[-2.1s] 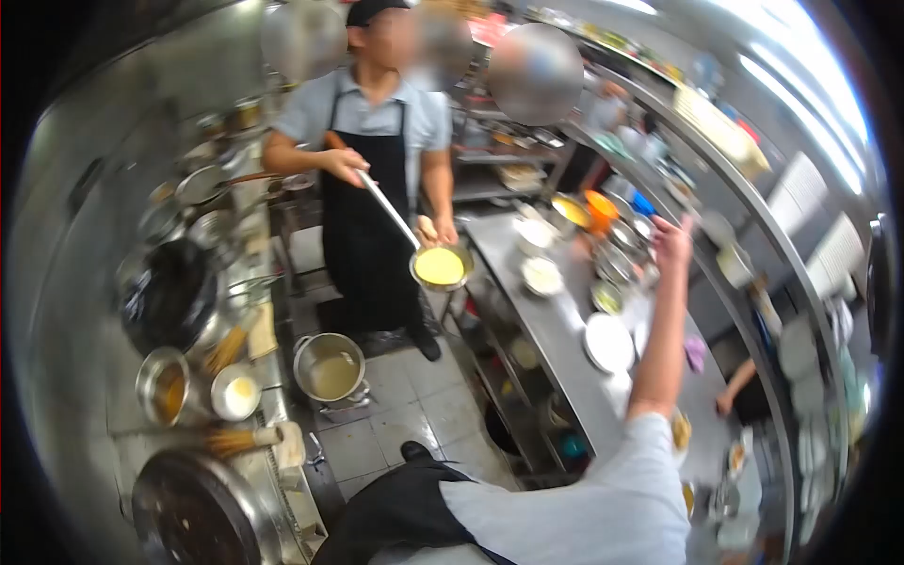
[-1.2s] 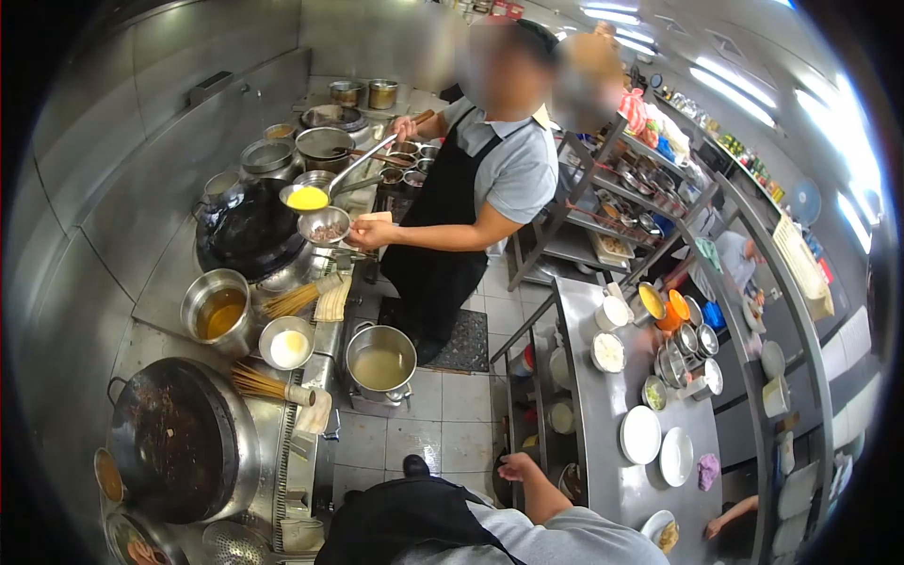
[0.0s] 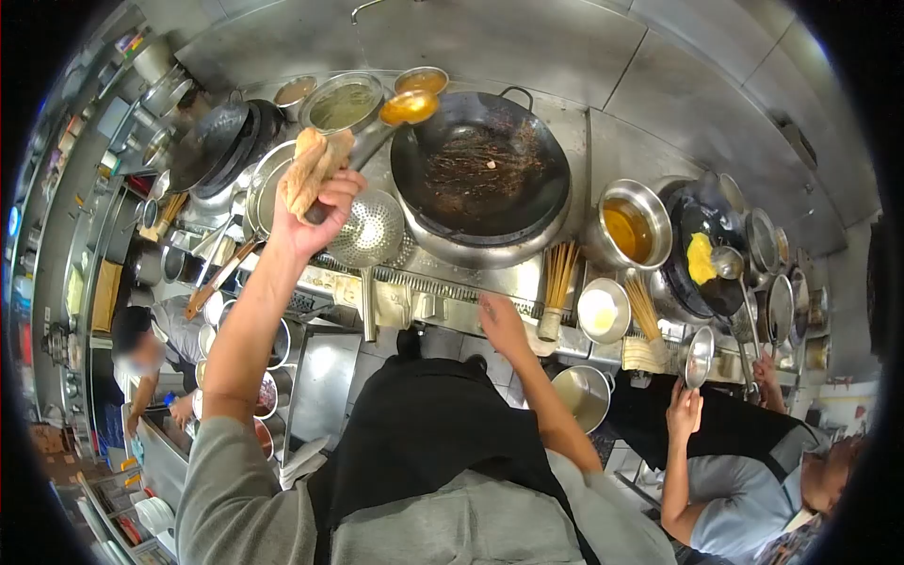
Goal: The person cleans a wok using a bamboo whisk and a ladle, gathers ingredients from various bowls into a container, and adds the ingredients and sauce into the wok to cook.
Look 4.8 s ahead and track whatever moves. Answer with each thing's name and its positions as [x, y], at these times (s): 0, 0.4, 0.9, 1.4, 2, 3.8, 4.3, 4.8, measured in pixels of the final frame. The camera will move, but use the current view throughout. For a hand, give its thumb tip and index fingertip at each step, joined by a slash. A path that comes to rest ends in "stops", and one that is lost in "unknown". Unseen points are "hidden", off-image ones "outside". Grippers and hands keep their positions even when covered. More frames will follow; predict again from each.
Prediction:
long steel ladle with wooden grip: [395, 121] [441, 188] [382, 100] [361, 98] [435, 127] hidden hidden hidden
bamboo whisk: [558, 287] [558, 287] [558, 287] [558, 287] [558, 287] hidden hidden [489, 182]
folded orange cloth: [314, 169] [385, 276] [351, 216] [334, 117] [342, 175] hidden hidden [405, 244]
left hand: [314, 153]/[339, 164] [400, 267]/[402, 267] [358, 223]/[345, 205] [336, 117]/[340, 122] [348, 164]/[372, 167] unknown
right hand: [480, 315]/[482, 309] [436, 237]/[436, 236] [469, 324]/[470, 310] [504, 457]/[499, 459] [516, 368]/[517, 347] unknown

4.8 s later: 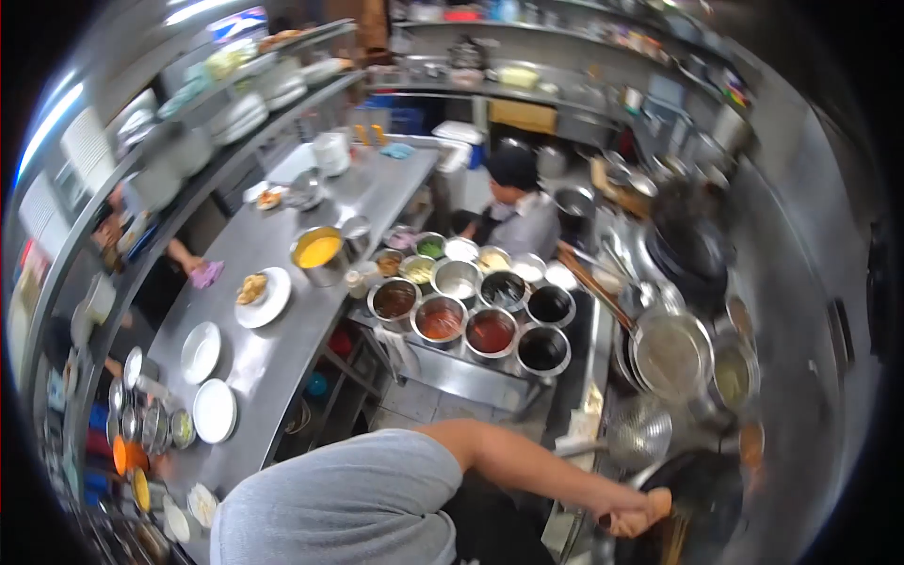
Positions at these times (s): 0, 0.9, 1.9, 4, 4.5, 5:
left hand: [652, 522]/[634, 519] [666, 491]/[652, 510] [668, 492]/[653, 508] unknown

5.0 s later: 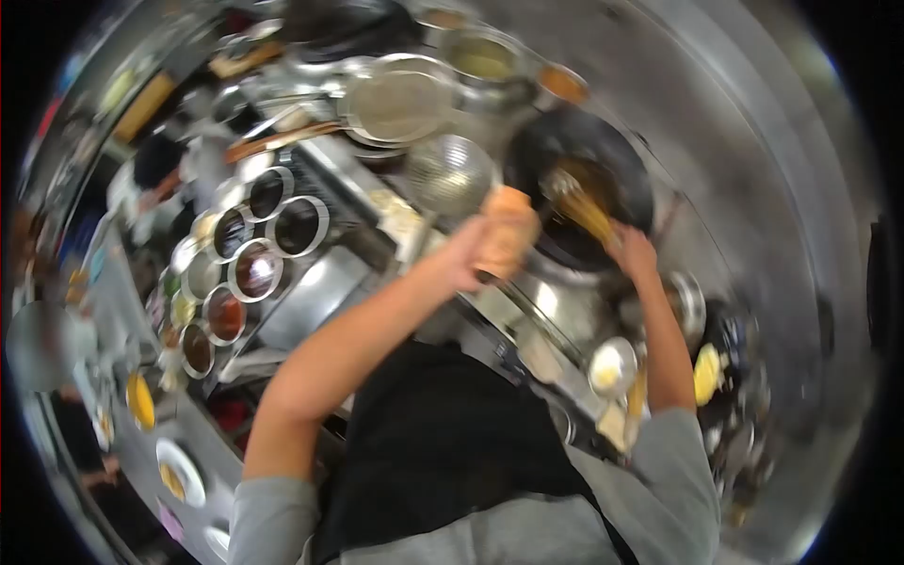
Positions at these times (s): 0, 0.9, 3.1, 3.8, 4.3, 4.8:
large black wok: [579, 186] [579, 186] [553, 167] [581, 185] stops
long steel ladle with wooden grip: [557, 191] [558, 189] [450, 198] stops
bamboo whisk: [586, 215] [625, 190] [567, 170] [576, 182] [586, 171] [587, 189]
folded orange cloth: [506, 232] [461, 283] [434, 245] [526, 220] stops
left hand: [516, 213]/[518, 233] [446, 294]/[457, 271] [449, 238]/[453, 258] [540, 221]/[514, 216] [549, 220]/[524, 225] unknown
right hand: [608, 241]/[613, 219] [635, 242]/[651, 219] [580, 180]/[587, 181] [589, 201]/[593, 204] [602, 186]/[604, 187] unknown

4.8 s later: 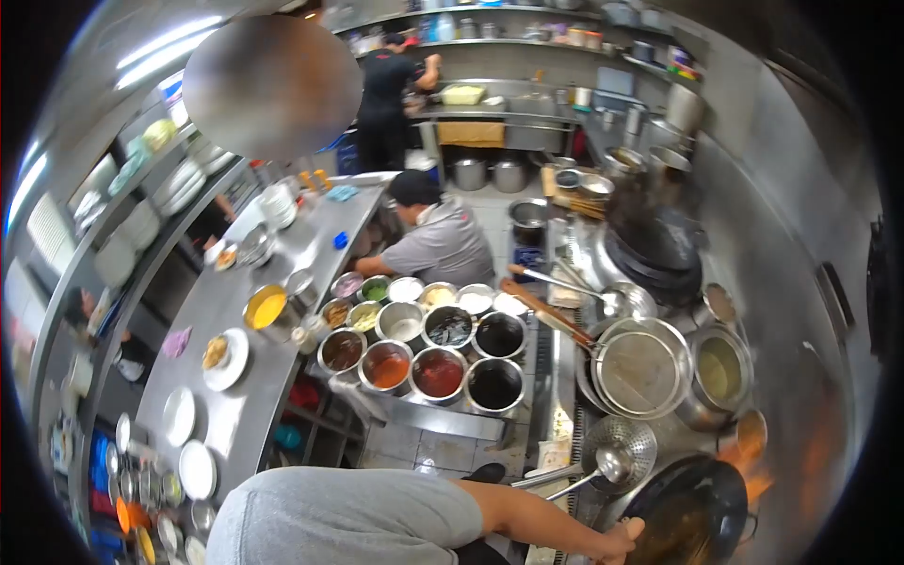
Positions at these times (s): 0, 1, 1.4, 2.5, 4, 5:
large black wok: [683, 529] [683, 534] [681, 537] [672, 546] [682, 536] [682, 534]
bamboo whisk: [680, 541] outside [686, 508] outside outside outside
folded orange cloth: [625, 537] [619, 542] [611, 545] [612, 532] [620, 531] outside

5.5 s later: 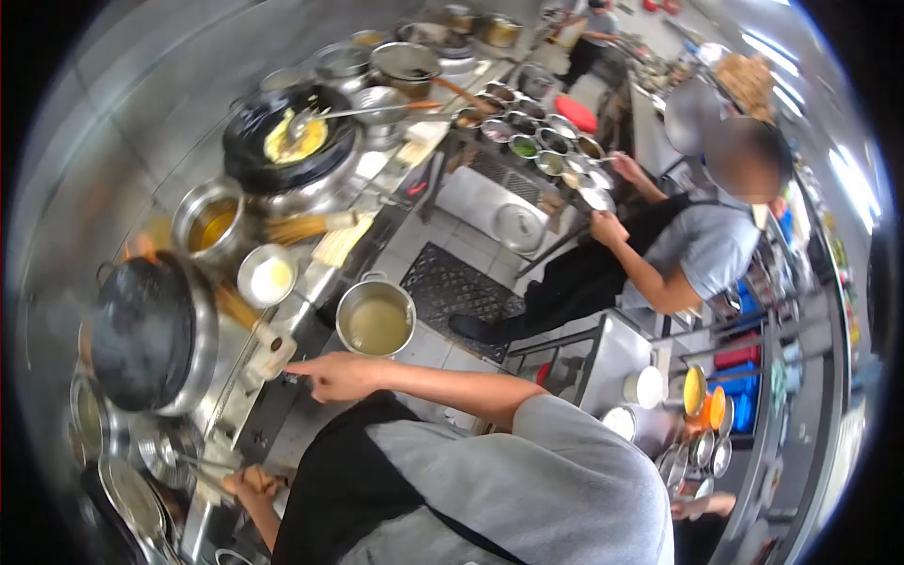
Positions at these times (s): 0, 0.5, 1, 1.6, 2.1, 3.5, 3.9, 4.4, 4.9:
long steel ladle with wooden grip: [184, 458] [189, 454] [200, 439] [122, 440] [82, 418] [75, 396] [134, 392] [102, 411] [82, 421]
folded orange cloth: [251, 483] [265, 495] [255, 526] [178, 508] [117, 491] [64, 465] [113, 477] [162, 493] [112, 469]
left hand: [228, 464]/[235, 460] [259, 485]/[267, 481] [245, 517]/[245, 514] [164, 510]/[170, 477] [110, 478]/[109, 471] [62, 463]/[69, 453] [106, 473]/[125, 466] [163, 488]/[150, 483] [110, 462]/[104, 458]
right hand: [314, 404]/[281, 378] [265, 448]/[253, 428] [276, 449]/[274, 422] [207, 505]/[212, 510] [152, 516]/[123, 514] [363, 384]/[368, 386] [336, 368]/[339, 373] [99, 414]/[86, 441] unknown

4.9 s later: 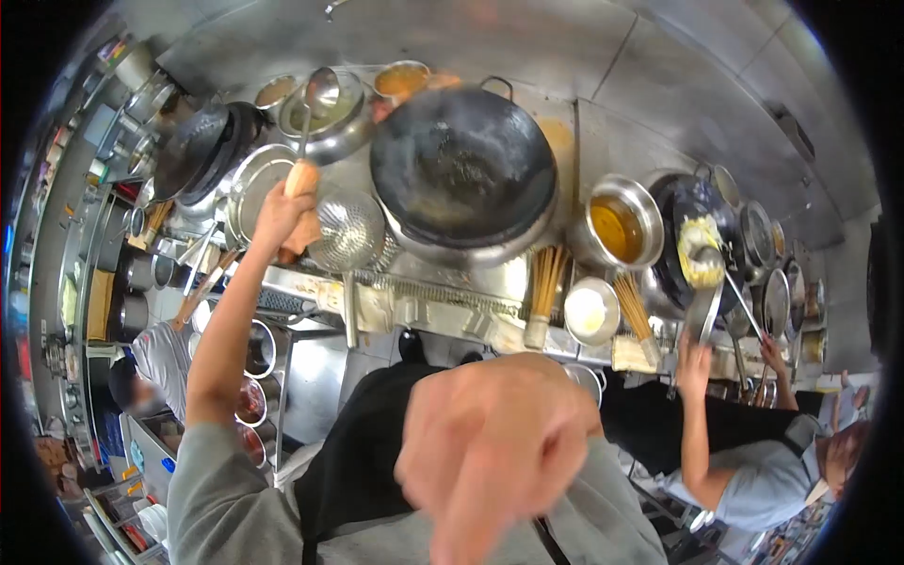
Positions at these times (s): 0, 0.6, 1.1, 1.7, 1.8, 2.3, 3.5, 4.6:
long steel ladle with wooden grip: [314, 105] [320, 78] [329, 36] [319, 87] [314, 82] [419, 187] [428, 214] [435, 232]
bamboo whisk: [544, 294] [544, 294] [544, 294] [544, 294] [544, 294] [544, 289] [475, 176] [477, 193]
folded orange cloth: [299, 202] [308, 107] [322, 110] [291, 119] [278, 118] [342, 226] [361, 279] [378, 283]
left hand: [310, 200]/[304, 182] [316, 95]/[320, 101] [326, 104]/[322, 92] [294, 108]/[300, 114] [281, 110]/[293, 115] [345, 213]/[375, 217] [357, 265]/[380, 271] [373, 266]/[397, 277]
right hand: [495, 511]/[452, 535] [507, 451]/[506, 450] [497, 441]/[497, 441] [504, 431]/[503, 430] [509, 421]/[506, 422] [535, 332]/[555, 308] [495, 195]/[494, 182] [501, 217]/[498, 202]

